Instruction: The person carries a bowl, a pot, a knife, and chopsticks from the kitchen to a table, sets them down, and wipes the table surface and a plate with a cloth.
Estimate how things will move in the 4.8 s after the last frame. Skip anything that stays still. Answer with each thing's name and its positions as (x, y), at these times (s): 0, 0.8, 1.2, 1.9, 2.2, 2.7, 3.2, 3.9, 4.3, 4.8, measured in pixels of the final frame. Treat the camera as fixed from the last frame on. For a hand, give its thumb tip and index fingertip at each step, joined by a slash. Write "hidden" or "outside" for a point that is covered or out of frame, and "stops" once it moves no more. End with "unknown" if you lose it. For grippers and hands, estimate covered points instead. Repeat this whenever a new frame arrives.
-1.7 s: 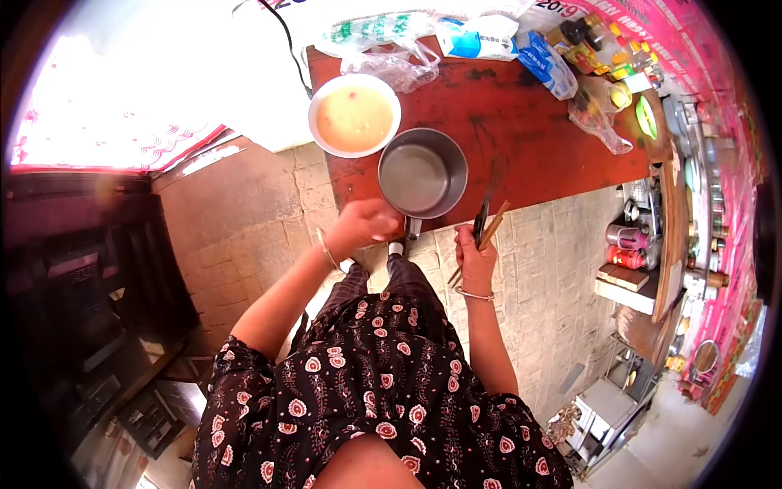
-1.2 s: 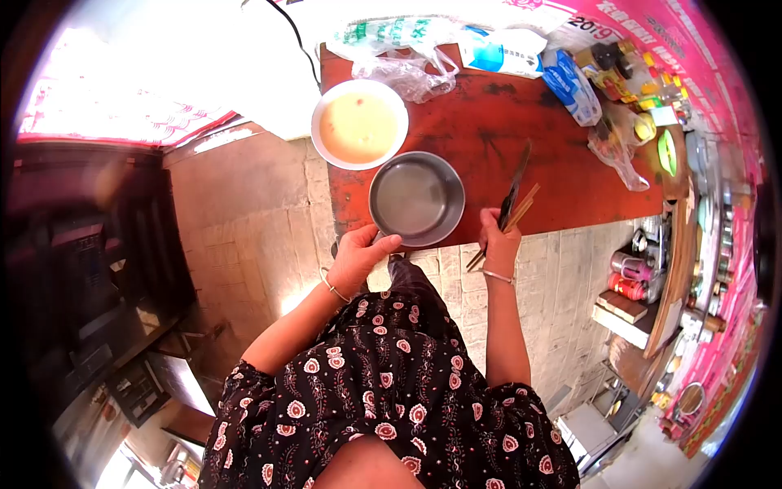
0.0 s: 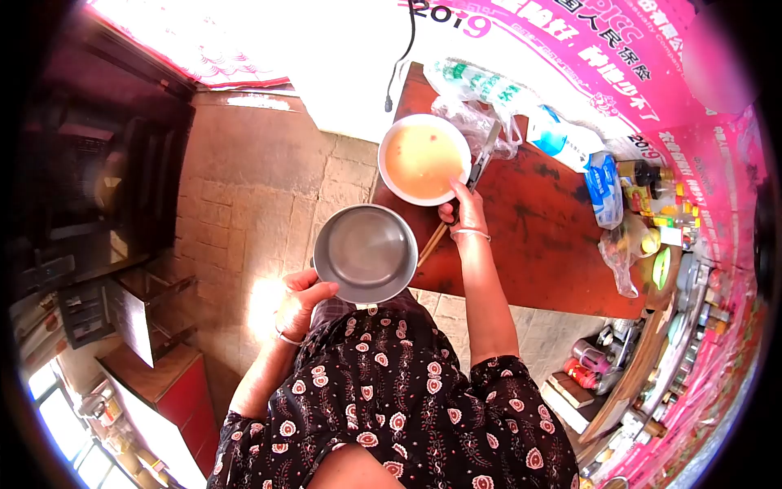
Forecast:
small metal pot: (365, 253) (200, 237) (148, 191) (123, 93) (132, 45) outside outside outside outside outside
white bowl of porridge: (424, 159) (273, 184) (213, 150) (171, 91) (163, 67) (182, 26) outside outside outside outside
black-handled knife: (481, 161) (326, 146) (251, 97) (202, 44) (194, 28) outside outside outside outside outside
pair of wooden chopsticks: (440, 232) (315, 244) (254, 179) (193, 100) (176, 81) (196, 30) (203, 5) outside outside outside
pink floral mesh curtain: (202, 37) (202, 37) (202, 37) (202, 37) (202, 37) (202, 37) outside hidden hidden outside
left hand: (334, 289)/(341, 277) (185, 275)/(190, 271) (139, 228)/(144, 223) (107, 119)/(112, 119) (113, 66)/(114, 69) outside outside outside outside outside
right hand: (452, 176)/(448, 180) (305, 186)/(309, 191) (237, 139)/(246, 146) (188, 77)/(192, 82) (178, 56)/(181, 63) (197, 17)/(200, 22) outside outside outside outside

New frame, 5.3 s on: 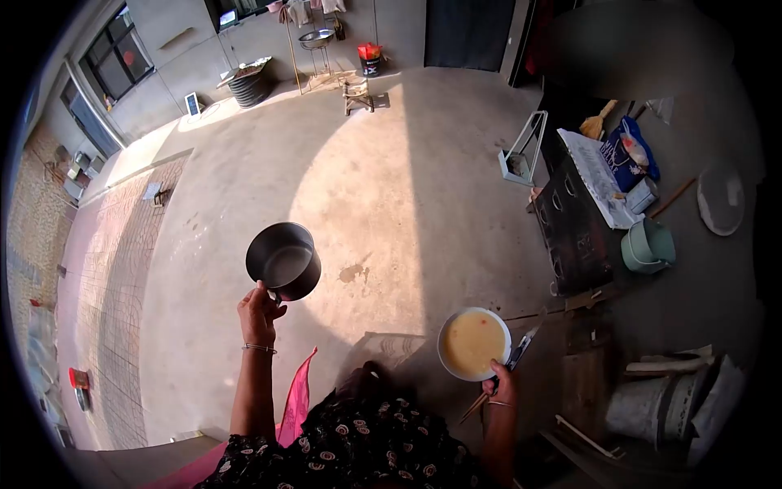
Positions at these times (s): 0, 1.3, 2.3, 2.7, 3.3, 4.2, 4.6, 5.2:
small metal pot: (283, 260) (419, 67) (450, 29) (451, 21) (455, 9) outside stops
white bowl of porridge: (474, 344) (498, 103) (489, 49) (482, 37) (477, 26) (475, 13) (475, 11) (471, 8)
black-handled knife: (519, 351) (525, 101) (508, 47) (499, 35) (492, 24) (487, 12) (485, 10) (478, 7)
pair of wooden chopsticks: (485, 396) (510, 120) (494, 55) (488, 41) (483, 28) (482, 14) stops
gray striped door curtain: (467, 33) (467, 33) (467, 33) (467, 33) (467, 33) (467, 33) (467, 33) (472, 5)
left hand: (260, 280)/(264, 301) (406, 68)/(407, 75) (440, 27)/(441, 31) (443, 19)/(443, 23) (448, 8)/(448, 11) outside stops
right hand: (494, 363)/(491, 362) (511, 107)/(510, 111) (497, 50)/(497, 52) (490, 37)/(490, 40) (484, 25)/(484, 27) (481, 13)/(481, 15) (482, 11)/(482, 12) (476, 7)/(477, 9)

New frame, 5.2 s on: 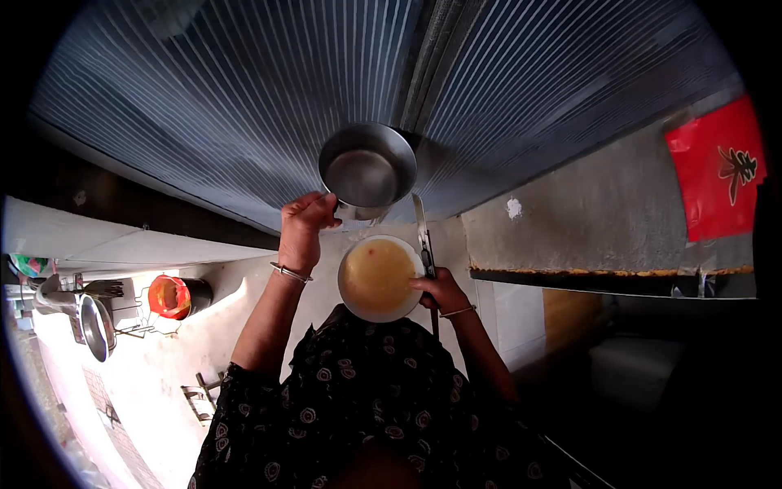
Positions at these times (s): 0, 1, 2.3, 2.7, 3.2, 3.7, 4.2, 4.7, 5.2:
small metal pot: (367, 169) (350, 69) outside outside outside outside outside outside outside
white bowl of porridge: (380, 279) (380, 162) (425, 32) (420, 2) outside outside outside outside outside
black-handled knife: (424, 240) (404, 126) (464, 30) outside outside outside outside outside outside
pair of wooden chopsticks: (433, 306) (434, 172) (439, 63) (435, 24) outside outside outside outside outside
gray striped door curtain: (409, 92) (373, 74) (231, 48) hidden hidden hidden hidden hidden hidden
left hand: (329, 195)/(329, 213) (318, 92)/(321, 108) (283, 8)/(288, 17) outside outside outside outside outside outside
right hand: (411, 282)/(414, 284) (407, 157)/(411, 161) (442, 40)/(442, 44) (435, 7)/(437, 10) outside outside outside outside outside

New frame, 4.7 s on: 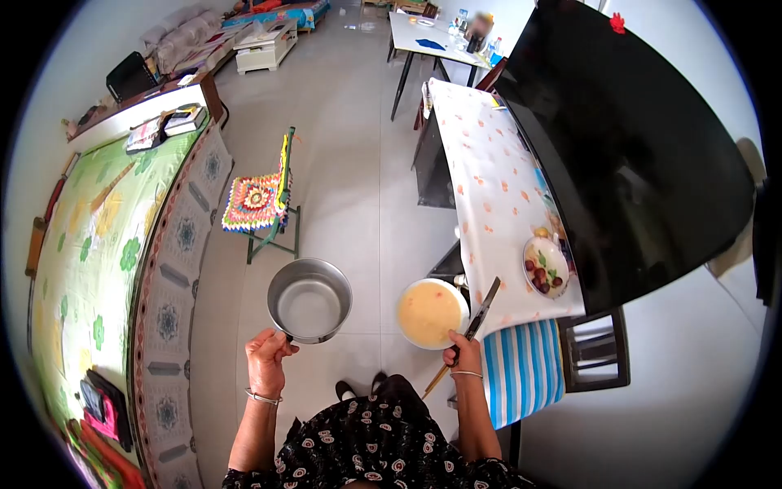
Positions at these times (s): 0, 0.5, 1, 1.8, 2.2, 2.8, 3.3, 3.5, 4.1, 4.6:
small metal pot: (309, 301) (339, 176) (345, 107) (356, 57) (357, 43) (359, 31) (364, 25) (365, 22) (370, 15) (377, 14)
white bowl of porridge: (431, 313) (422, 195) (406, 122) (395, 69) (390, 54) (387, 40) (388, 34) (388, 33) (391, 26) (396, 24)
black-handled knife: (483, 309) (462, 191) (438, 121) (418, 68) (411, 54) (405, 41) (404, 34) (403, 33) (404, 27) (408, 25)
pair of wooden chopsticks: (445, 369) (442, 234) (418, 147) (406, 79) (396, 62) (389, 47) (390, 39) (388, 38) (389, 30) (394, 27)
left hand: (280, 335)/(283, 349) (318, 191)/(317, 200) (327, 108)/(327, 112) (345, 53)/(345, 56) (346, 39)/(344, 41) (349, 27)/(347, 28) (355, 21)/(354, 21) (355, 18)/(354, 19) (362, 11)/(360, 12) (369, 10)/(367, 10)
right hand: (452, 332)/(453, 335) (441, 203)/(442, 208) (419, 125)/(420, 129) (404, 69)/(405, 72) (397, 54)/(399, 56) (393, 40)/(394, 42) (393, 33)/(394, 35) (392, 33)/(393, 34) (393, 26)/(394, 27) (399, 24)/(399, 25)

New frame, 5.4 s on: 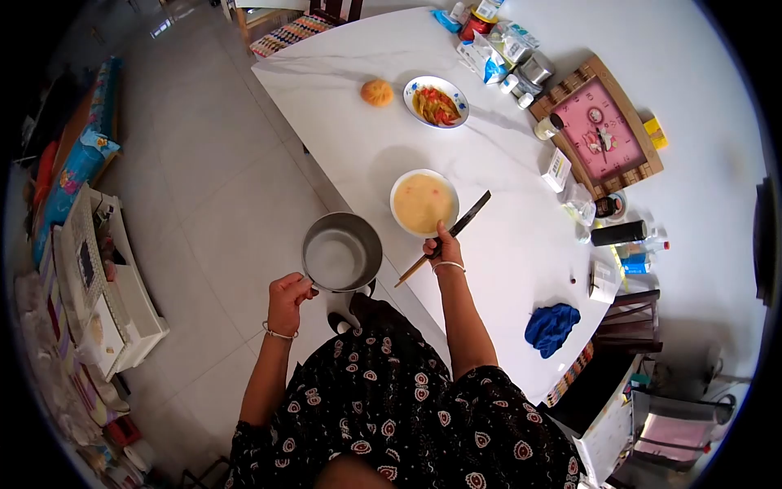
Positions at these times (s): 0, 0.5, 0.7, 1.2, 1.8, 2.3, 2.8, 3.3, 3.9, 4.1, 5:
small metal pot: (342, 253) (349, 173) (352, 153) (356, 134) stops
white bowl of porridge: (424, 203) (418, 165) (416, 162) (416, 167) (415, 166) (417, 162) (425, 155) (458, 168) stops
black-handled knife: (468, 215) (458, 167) (451, 155) (458, 158) (470, 172) stops
pair of wooden chopsticks: (425, 258) (438, 208) (446, 198) (459, 188) (492, 191) (462, 205) (441, 194) stops
blue cloth: (551, 329) (551, 329) (551, 329) (551, 329) (551, 329) (551, 329) (551, 329) (560, 296) (582, 245) (582, 245) (563, 253)
left hand: (308, 282)/(307, 296) (316, 187)/(314, 201) (317, 165)/(310, 176) (323, 135)/(325, 142) (319, 163)/(321, 166) (403, 175)/(409, 177) (405, 178)/(411, 176) (394, 198)/(395, 197) (399, 212)/(401, 212) (434, 209)/(439, 221) (428, 216)/(433, 227)
right hand: (442, 221)/(438, 228) (442, 174)/(439, 186) (445, 165)/(444, 179) (458, 161)/(451, 165) (494, 164)/(489, 173) (456, 197)/(461, 185) (480, 217)/(490, 202) (536, 297)/(548, 302) (562, 270)/(564, 269) (534, 233)/(535, 229) (537, 250)/(550, 246)

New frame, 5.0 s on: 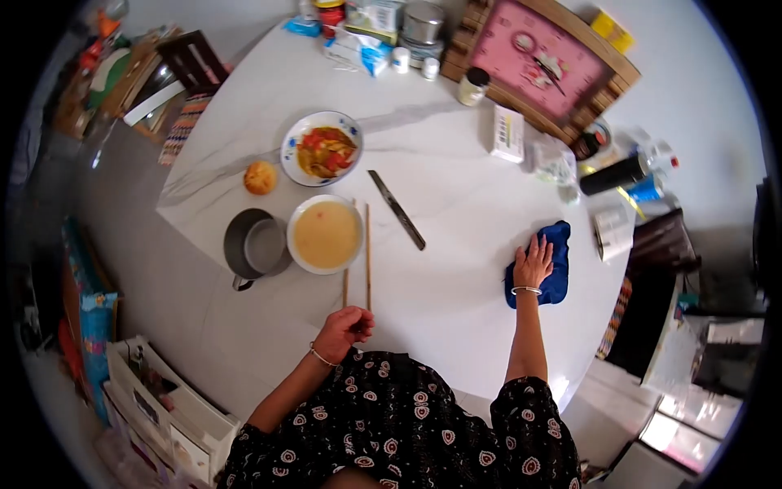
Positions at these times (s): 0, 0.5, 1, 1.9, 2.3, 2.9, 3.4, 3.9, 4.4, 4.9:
blue cloth: (541, 264) (488, 321) (495, 351) outside (591, 477) (610, 450) (636, 440) (670, 384) (678, 359) (685, 376)
left hand: (357, 310)/(368, 317) (333, 321)/(346, 327) (338, 336)/(346, 344) (484, 400)/(481, 406) (538, 408)/(532, 413) (597, 407)/(591, 413) (614, 411)/(610, 416) (632, 388)/(630, 393) (645, 364)/(644, 367) (666, 362)/(663, 367)
right hand: (516, 251)/(531, 237) (478, 305)/(492, 287) (473, 337)/(486, 324) (555, 465)/(555, 446) (573, 468)/(578, 451) (609, 455)/(611, 435) (639, 441)/(640, 426) (669, 376)/(669, 373) (662, 349)/(669, 346) (661, 370)/(667, 363)

